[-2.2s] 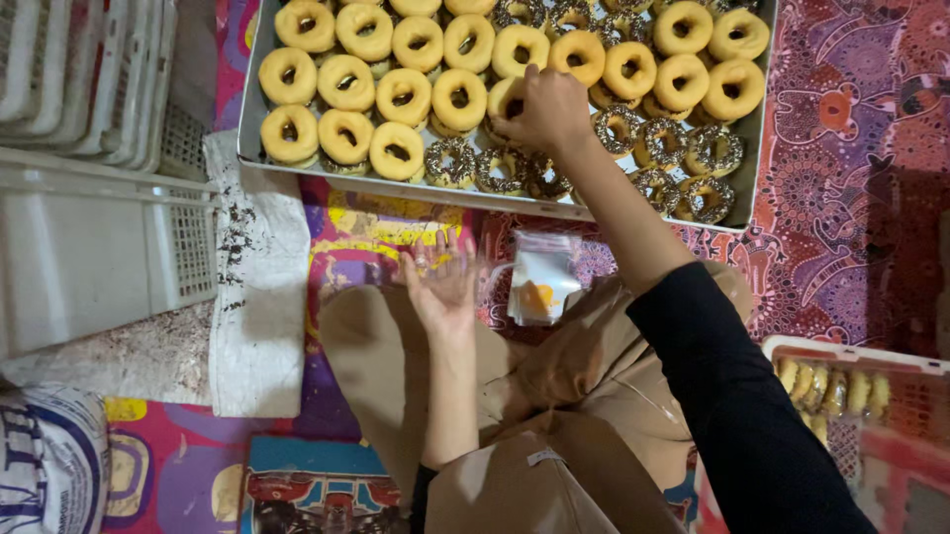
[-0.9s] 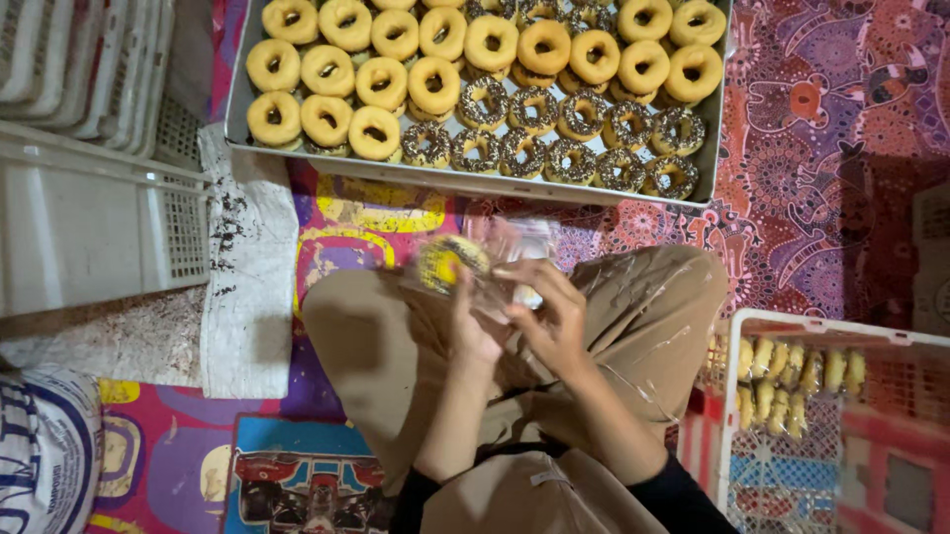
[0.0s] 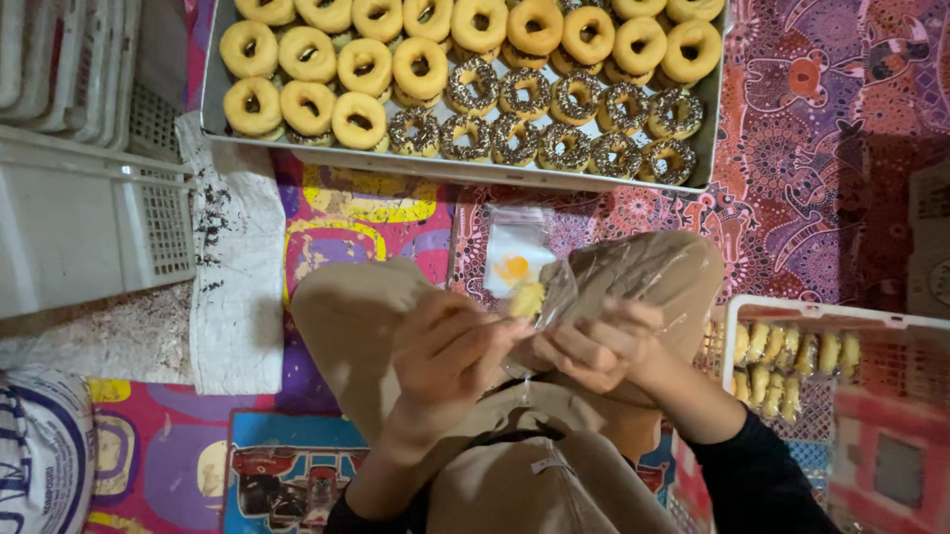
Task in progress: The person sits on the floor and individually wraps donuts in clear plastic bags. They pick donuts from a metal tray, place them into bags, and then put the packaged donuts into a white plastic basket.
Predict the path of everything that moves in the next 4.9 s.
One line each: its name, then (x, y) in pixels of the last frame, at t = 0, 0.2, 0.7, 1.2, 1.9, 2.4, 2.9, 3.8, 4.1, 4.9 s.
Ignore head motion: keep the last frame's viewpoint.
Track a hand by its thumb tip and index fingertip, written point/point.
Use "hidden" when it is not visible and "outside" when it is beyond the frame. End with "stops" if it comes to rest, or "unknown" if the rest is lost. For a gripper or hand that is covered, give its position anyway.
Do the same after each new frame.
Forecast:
chocolate sprinkle donut: (527, 301) (455, 305) (393, 319) (447, 228) stops
chocolate sprinkle donut: (420, 65) (420, 65) (420, 65) (420, 65) (420, 65) (427, 82) (429, 254) (543, 343) (528, 283) (402, 312)
clear plastic bag with yellow logo: (534, 301) (458, 305) (394, 325) (447, 231) stops
clear plastic bag with yellow logo: hidden hidden (516, 254) (511, 253) (412, 242) (360, 241) (423, 244) (540, 337) (528, 285) (402, 318)
left hand: (509, 323)/(519, 321) (444, 301)/(441, 290) (370, 329)/(364, 325) (439, 227)/(429, 220) (353, 248)/(381, 214) (330, 248)/(347, 223) (399, 246)/(419, 211) (524, 294)/(512, 286) (521, 314)/(514, 310) (383, 317)/(374, 326)
right hand: (535, 315)/(544, 341) (619, 246)/(620, 227) (426, 319)/(422, 325) (519, 238)/(515, 231) (426, 260)/(427, 251) (429, 116)/(451, 60) (452, 301)/(456, 237) (565, 269)/(564, 242) (527, 345)/(523, 328) (425, 323)/(430, 342)

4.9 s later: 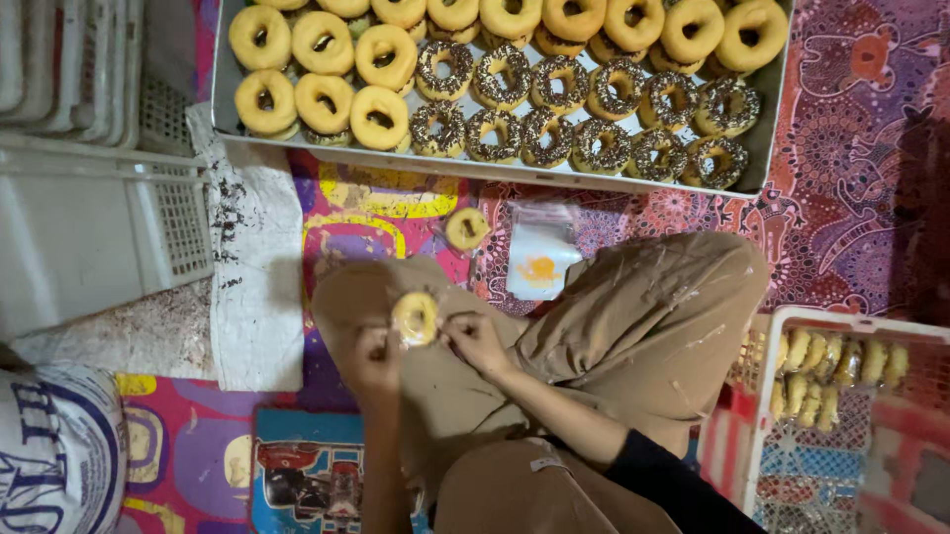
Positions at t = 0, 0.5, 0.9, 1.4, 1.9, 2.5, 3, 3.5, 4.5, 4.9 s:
chocolate sprinkle donut: (416, 317) (459, 232) stops
chocolate sprinkle donut: (378, 119) (378, 119) (378, 119) (373, 120) (441, 265) (475, 333) (565, 359) (565, 391) (484, 398) (471, 385)
clear plastic bag with yellow logo: (416, 323) (459, 235) stops
clear plastic bag with yellow logo: (540, 255) (524, 261) (547, 265) (322, 280) (374, 262) (472, 339) (579, 391) (578, 428) (486, 397) (469, 379)
left hand: (395, 323)/(387, 331) (449, 235)/(436, 222) (561, 262)/(567, 253) (289, 272)/(304, 265) (347, 253)/(364, 228) (422, 297)/(423, 264) (534, 394)/(538, 396) (547, 386)/(539, 367) (428, 316)/(423, 296) (447, 321)/(444, 312)
right hand: (439, 321)/(444, 340) (535, 245)/(534, 232) (562, 285)/(549, 259) (351, 129)/(410, 115) (451, 291)/(465, 241) (491, 339)/(476, 329) (564, 389)/(560, 368) (588, 388)/(584, 374) (567, 311)/(557, 291) (495, 289)/(486, 260)

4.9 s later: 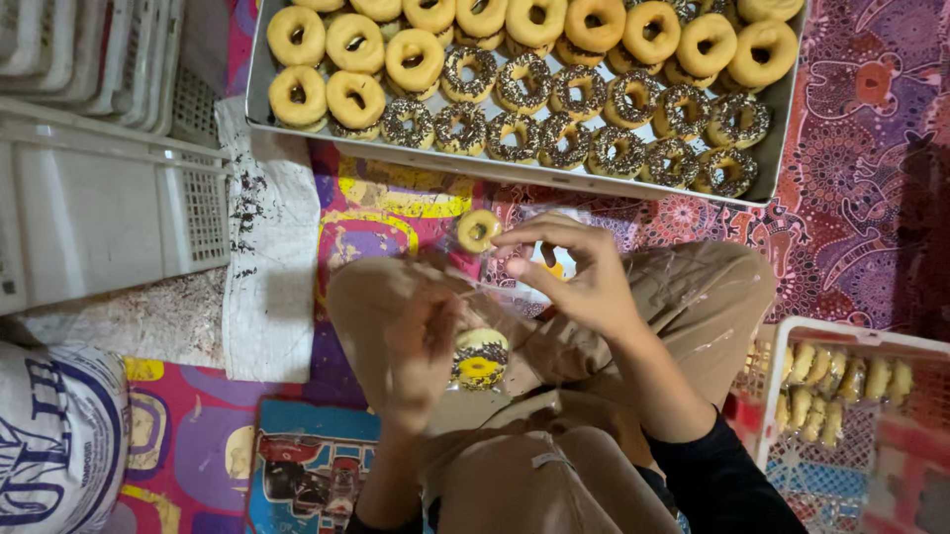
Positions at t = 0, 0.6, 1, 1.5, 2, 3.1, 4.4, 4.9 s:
chocolate sprinkle donut: (478, 230) (478, 230) (478, 230) (478, 230) hidden (859, 401) hidden hidden
chocolate sprinkle donut: (479, 360) (482, 355) (457, 362) (436, 331) (470, 233) (821, 391) hidden hidden
clear plastic bag with yellow logo: (478, 233) (478, 233) (478, 233) (478, 233) hidden (858, 401) hidden hidden
clear plastic bag with yellow logo: (479, 347) (482, 347) (455, 358) (435, 335) (470, 234) (838, 392) hidden hidden
left hand: (458, 304)/(456, 295) (479, 331)/(483, 323) (427, 300)/(423, 295) (410, 332)/(403, 346) (458, 222)/(436, 201) (693, 363)/(677, 281) (300, 344)/(257, 313) (324, 335)/(304, 315)
right hand: (506, 270)/(498, 244) (500, 311)/(497, 304) (606, 290)/(616, 305) (464, 345)/(463, 344) (473, 243)/(493, 245) (777, 398)/(859, 394) (561, 270)/(555, 259) (539, 254)/(543, 255)

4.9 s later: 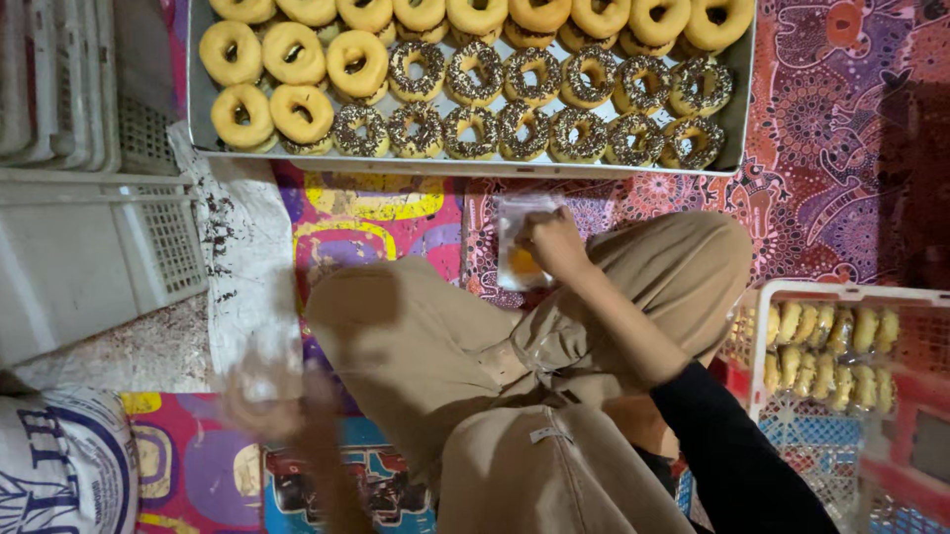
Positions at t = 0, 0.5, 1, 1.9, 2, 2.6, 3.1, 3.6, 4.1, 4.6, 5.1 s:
chocolate sprinkle donut: (588, 77) (588, 77) (590, 68) (460, 256) (454, 257) (564, 379) (476, 358) (403, 300) (464, 227) stops
clear plastic bag with yellow logo: (524, 245) (591, 223) (430, 244) (451, 254) (446, 260) (562, 377) (477, 359) (403, 304) (464, 230) stops
clear plastic bag with yellow logo: hidden hidden hidden hidden hidden hidden hidden (526, 246) (522, 246) (555, 218) (457, 225)
left hand: (300, 363)/(276, 345) (515, 260)/(497, 223) (386, 229)/(406, 221) (453, 257)/(447, 184) (433, 255)/(422, 185) (544, 331)/(526, 321) (475, 357)/(469, 354) (373, 310)/(362, 305) (449, 229)/(431, 221) (561, 248)/(554, 213) (415, 229)/(430, 226)
right hand: (521, 245)/(525, 245) (558, 283)/(552, 227) (602, 98)/(617, 42) (508, 288)/(507, 230) (507, 293)/(494, 242) (601, 319)/(586, 304) (629, 231)/(623, 208) (427, 300)/(431, 316) (522, 226)/(523, 209) (553, 257)/(544, 223) (613, 108)/(684, 84)

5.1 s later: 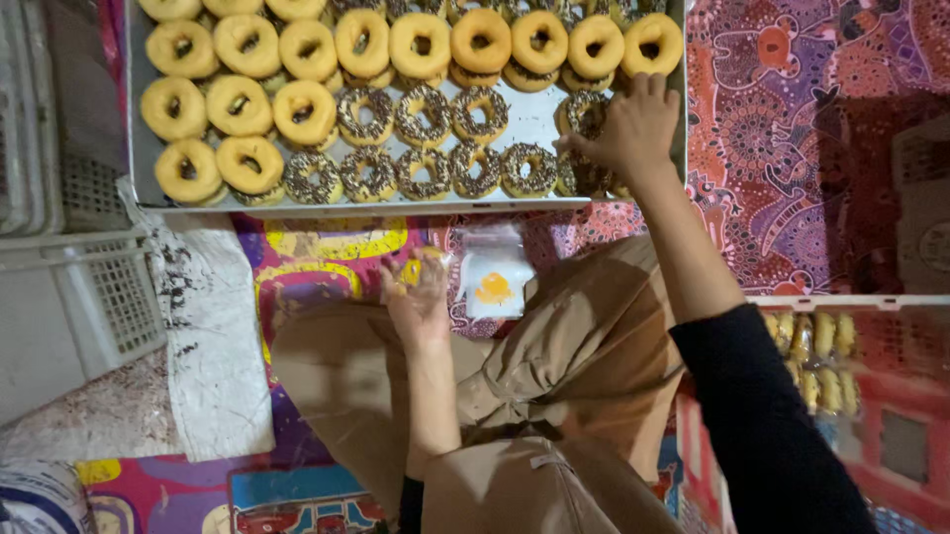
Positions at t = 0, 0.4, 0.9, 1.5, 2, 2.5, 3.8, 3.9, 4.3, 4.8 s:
chocolate sprinkle donut: (585, 116) (498, 189) (433, 311) (486, 330) (501, 329) (421, 395) (430, 271) stops
chocolate sprinkle donut: (644, 118) (644, 118) (644, 118) (644, 118) (644, 118) (644, 118) (644, 118) (644, 118) (645, 111) (574, 183)
clear plastic bag with yellow logo: (419, 270) (409, 277) (416, 306) (483, 336) (500, 336) (420, 389) (431, 273) stops
clear plastic bag with yellow logo: hidden hidden hidden hidden hidden (490, 292) (540, 260) (538, 248) (428, 266) (420, 270)
left hand: (380, 273)/(396, 268) (372, 275)/(405, 241) (402, 300)/(404, 250) (444, 331)/(426, 306) (495, 392)/(483, 405) (376, 344)/(379, 342) (572, 297)/(575, 275) (520, 290)/(486, 249) (422, 260)/(420, 252) (382, 265)/(410, 240)
right hand: (563, 147)/(627, 121) (501, 227)/(514, 164) (462, 355)/(439, 290) (500, 368)/(484, 359) (518, 398)/(512, 379) (574, 303)/(563, 269) (542, 294)/(531, 258) (534, 300)/(529, 255) (663, 122)/(671, 81) (602, 211)/(603, 168)

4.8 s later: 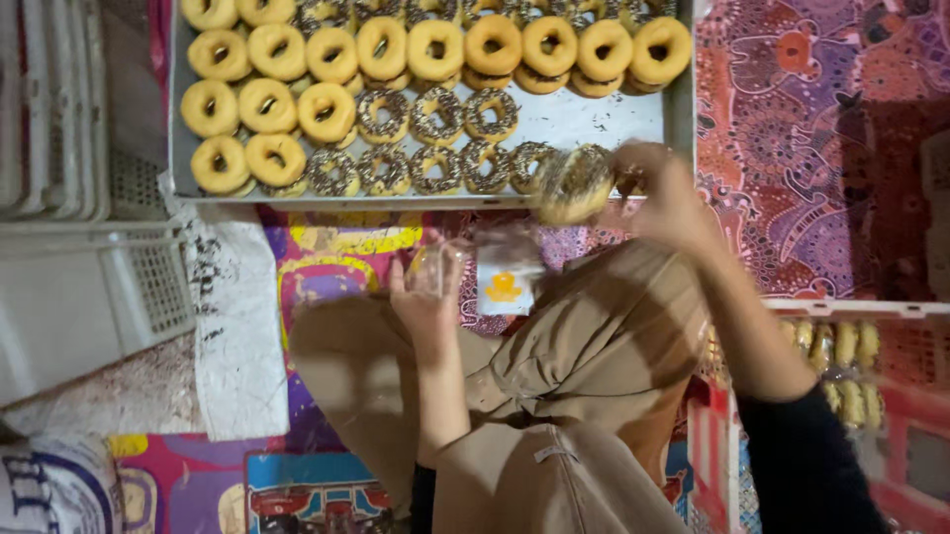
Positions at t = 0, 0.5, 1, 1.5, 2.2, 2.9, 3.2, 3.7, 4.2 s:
chocolate sprinkle donut: (430, 267) (430, 267) (430, 267) (430, 267) (430, 267) (430, 267) (430, 267) (560, 298) (717, 335)
chocolate sprinkle donut: (573, 185) (443, 295) (426, 322) (503, 380) (507, 415) (408, 377) (395, 378) (445, 263) (719, 316)
clear plastic bag with yellow logo: (436, 269) (436, 269) (436, 269) (436, 269) (436, 269) (436, 269) (436, 269) (561, 298) (712, 334)
clear plastic bag with yellow logo: (430, 270) (423, 274) (423, 311) (501, 359) (500, 390) (410, 364) (397, 380) (445, 267) (687, 310)
left hand: (393, 262)/(420, 239) (404, 287)/(429, 233) (437, 311)/(458, 262) (500, 329)/(496, 325) (498, 396)/(482, 407) (375, 351)/(372, 351) (375, 390)/(369, 397) (436, 261)/(426, 257) (592, 346)/(599, 300)
right hand: (600, 213)/(603, 173) (476, 326)/(474, 288) (474, 332)/(478, 307) (501, 345)/(486, 318) (515, 406)/(509, 387) (437, 374)/(430, 355) (420, 385)/(429, 398) (444, 274)/(460, 268) (662, 362)/(709, 309)

